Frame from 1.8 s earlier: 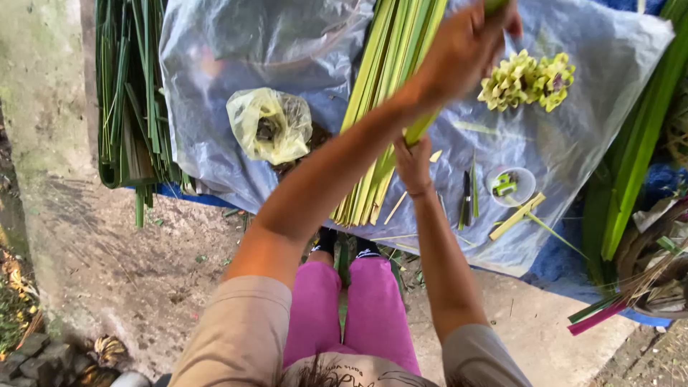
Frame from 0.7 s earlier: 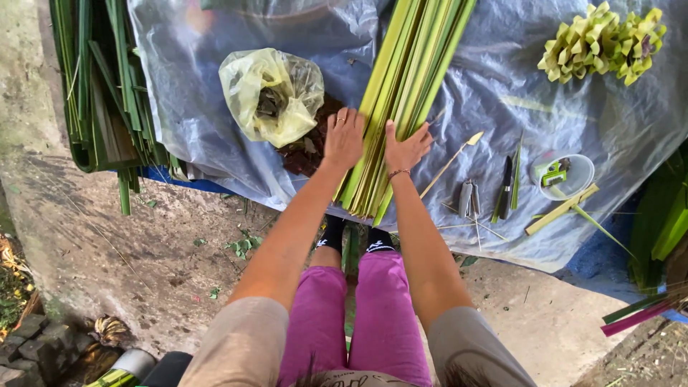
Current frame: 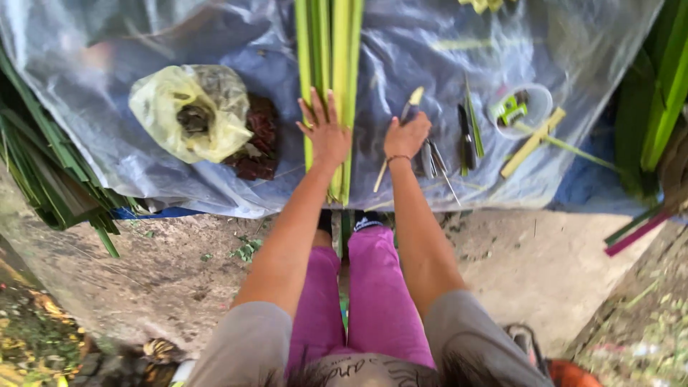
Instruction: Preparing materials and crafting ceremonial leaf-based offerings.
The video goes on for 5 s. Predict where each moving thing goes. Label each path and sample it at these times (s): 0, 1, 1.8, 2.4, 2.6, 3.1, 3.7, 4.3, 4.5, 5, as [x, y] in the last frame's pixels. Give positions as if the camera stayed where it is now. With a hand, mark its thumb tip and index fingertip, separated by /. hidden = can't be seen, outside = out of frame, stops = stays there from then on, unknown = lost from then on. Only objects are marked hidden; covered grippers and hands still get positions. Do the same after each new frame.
bundle of yellow-green palm leaves: [329, 75] [354, 22] stops
translucent plastic sheet: [376, 86] [376, 86] [376, 86] [376, 86] [376, 86] [376, 86] [376, 86] [376, 86] [376, 86] [438, 111]
thin bamboo sticks: [447, 185] [447, 185] [447, 185] [447, 185] [447, 185] [447, 185] [451, 202] [472, 216] [493, 206] [493, 168]
stick with pale leaf tip: [398, 134] [499, 222] [524, 231] [489, 277] [489, 267] [504, 278] [525, 294] [525, 294] [525, 294] hidden
small pointed green leaf scrap: [473, 124] [473, 124] [462, 141] [466, 236] [490, 246] hidden hidden hidden hidden hidden
yellow palm leaf offcut with rib: [533, 142] [533, 142] [533, 142] [533, 142] [533, 142] [518, 154] [446, 224] [418, 254] stops
left hand: [346, 126]/[327, 88] [416, 170]/[424, 164] [419, 189]/[427, 165] [434, 197]/[456, 173] [437, 207]/[459, 179] [409, 196]/[430, 185] [417, 193]/[418, 191] [429, 192]/[431, 187] [451, 200]/[460, 175] [447, 152]/[447, 156]
right hand: [398, 115]/[416, 109] [459, 191]/[464, 187] [461, 165]/[482, 161] [463, 237]/[467, 235] [466, 240]/[479, 247] [503, 169]/[524, 156] [457, 232]/[471, 226] [437, 202]/[440, 205] [448, 202]/[447, 200] [552, 168]/[579, 167]

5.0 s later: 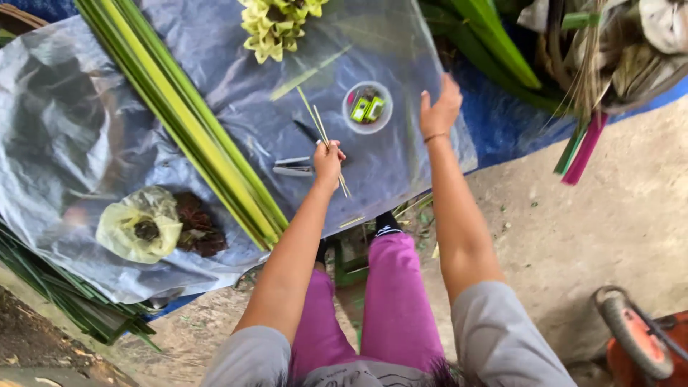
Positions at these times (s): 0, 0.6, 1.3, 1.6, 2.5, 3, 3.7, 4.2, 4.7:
bunch of long dark green pandan leaves: [489, 38] [489, 38] outside outside outside outside outside [240, 27] [193, 77]
translucent plastic sheet: [237, 134] [214, 115] [225, 118] [203, 120] stops
thin bamboo sticks: [325, 142] [275, 40] stops
single green leaf strip: hidden hidden hidden hidden outside outside outside [331, 26] [307, 34]
left hand: [334, 140]/[339, 142] [331, 73]/[323, 44] [358, 87]/[358, 82] [353, 49]/[339, 39] [351, 14]/[345, 16] [362, 27]/[352, 19] [357, 43]/[357, 31] [296, 89]/[296, 59] [267, 115]/[255, 102]
right hand: [424, 90]/[443, 72] [376, 74]/[370, 62] [384, 9]/outside [392, 28]/outside [388, 52]/[402, 11] [372, 61]/[369, 33] [425, 23]/[429, 11] [344, 68]/[340, 67] [299, 155]/[279, 113]

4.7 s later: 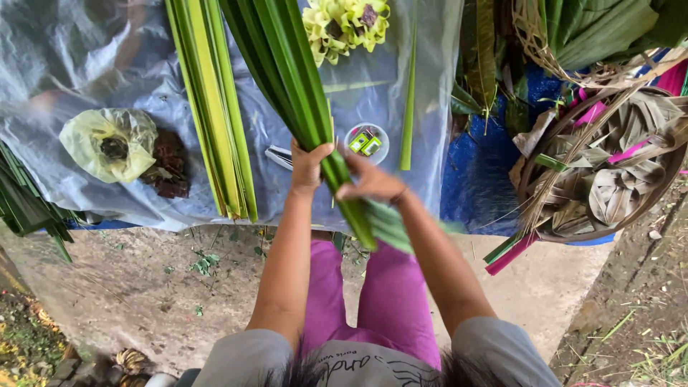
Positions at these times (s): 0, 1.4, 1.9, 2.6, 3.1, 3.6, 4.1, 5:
bunch of long dark green pandan leaves: [282, 70] [249, 79] [162, 118] [152, 106] [164, 83] [187, 64] [200, 60] [200, 60]
bunch of broad croton leaves: [480, 65] [480, 65] [480, 65] [480, 65] [480, 65] [480, 65] [480, 65] [513, 40]
translucent plastic sheet: [253, 113] [253, 113] [253, 113] [253, 113] [253, 113] [253, 113] [283, 88] [339, 86]
left hand: [332, 146]/[326, 128] [270, 116]/[270, 91] [167, 105]/[178, 70] [162, 96]/[161, 68] [192, 112]/[174, 86] [228, 110]/[181, 88] [362, 103]/[329, 58] [447, 95]/[472, 73]
right hand: [340, 195]/[339, 145] [276, 196]/[285, 199] [240, 209]/[228, 195] [215, 167]/[209, 162] [184, 149]/[187, 146] [250, 143]/[259, 133] [492, 108]/[505, 101] [483, 85]/[489, 79]

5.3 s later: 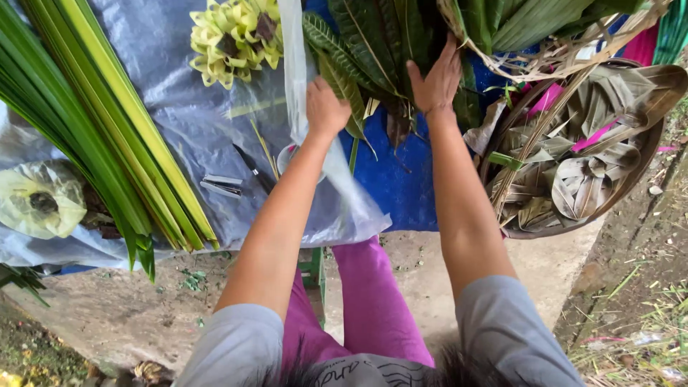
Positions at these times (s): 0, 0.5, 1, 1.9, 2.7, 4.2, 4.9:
bunch of broad croton leaves: [371, 54] [363, 47] [381, 44] [412, 51] [425, 69] [368, 99] [250, 118]
dark green leaf strip: hidden [454, 92] [454, 92] [454, 92] [454, 92] [454, 92] [420, 125]
left hand: [341, 104]/[322, 80] [354, 64]/[340, 51] [350, 72]/[374, 69] [392, 81]/[386, 53] [364, 77]/[362, 61] [354, 146]/[366, 140] [270, 184]/[290, 152]
right hand: [414, 58]/[449, 35] [360, 84]/[392, 42] [394, 76]/[423, 37] [396, 97]/[405, 74] [432, 124]/[435, 105] [380, 161]/[388, 147] [415, 149]/[415, 143]

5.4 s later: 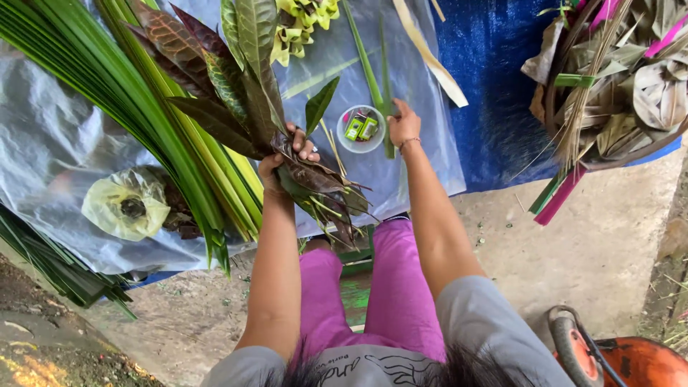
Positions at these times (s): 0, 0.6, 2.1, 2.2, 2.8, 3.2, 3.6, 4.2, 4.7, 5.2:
bunch of broad croton leaves: [239, 91] [248, 87] outside outside [476, 20] stops
round tray of dried leaf ornaments: [629, 75] [629, 75] [629, 75] [629, 75] [629, 75] [629, 75] [629, 75] [629, 75] [629, 75] [600, 89]
dark green leaf strip: [387, 91] [423, 130] stops
pale dried palm strips: [428, 54] [428, 54] [487, 44] [501, 43] [507, 64] [524, 81] [591, 95] [572, 114] [576, 116] [576, 107]
left hand: [280, 159]/[292, 129] [285, 159]/[299, 131] outside outside [526, 134]/[532, 130] [529, 135]/[539, 140] [582, 144]/[583, 144] [574, 108]/[585, 108] [571, 145]/[574, 151] [577, 149]/[558, 154]
right hand: [389, 117]/[393, 99] [403, 98]/[410, 90] [502, 156]/[498, 163] [508, 159]/[505, 168] [464, 192]/[461, 193] [548, 194]/[522, 163] [628, 135]/[601, 119] [641, 141]/[611, 140] [679, 115]/[681, 113] [659, 127]/[647, 130]

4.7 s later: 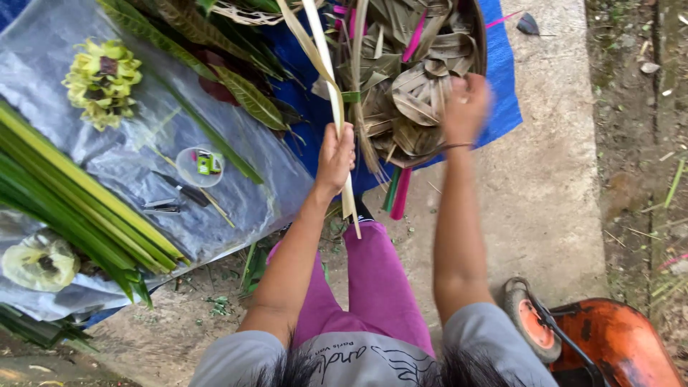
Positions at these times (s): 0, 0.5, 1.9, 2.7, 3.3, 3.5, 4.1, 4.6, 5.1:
round tray of dried leaf ornaments: [414, 75] [411, 68] [486, 122] [473, 94] [414, 59] [408, 47] [408, 33] stops
pale dried palm strips: [335, 102] [327, 95] [399, 61] [370, 63] hidden hidden hidden hidden hidden
left hand: [341, 128]/[353, 132] [341, 131]/[337, 137] [409, 74]/[401, 72] [370, 71]/[354, 52] [329, 125]/[330, 122] [318, 141]/[314, 138] [317, 161]/[297, 146] [270, 184]/[269, 176] [176, 251]/[154, 259]
right hand: [457, 78]/[466, 75] [474, 90]/[471, 95] [525, 173]/[517, 173] [523, 147]/[517, 133] [480, 95]/[484, 101] [493, 90]/[519, 91] [334, 116]/[343, 112] [333, 113]/[344, 96] [198, 203]/[181, 187]

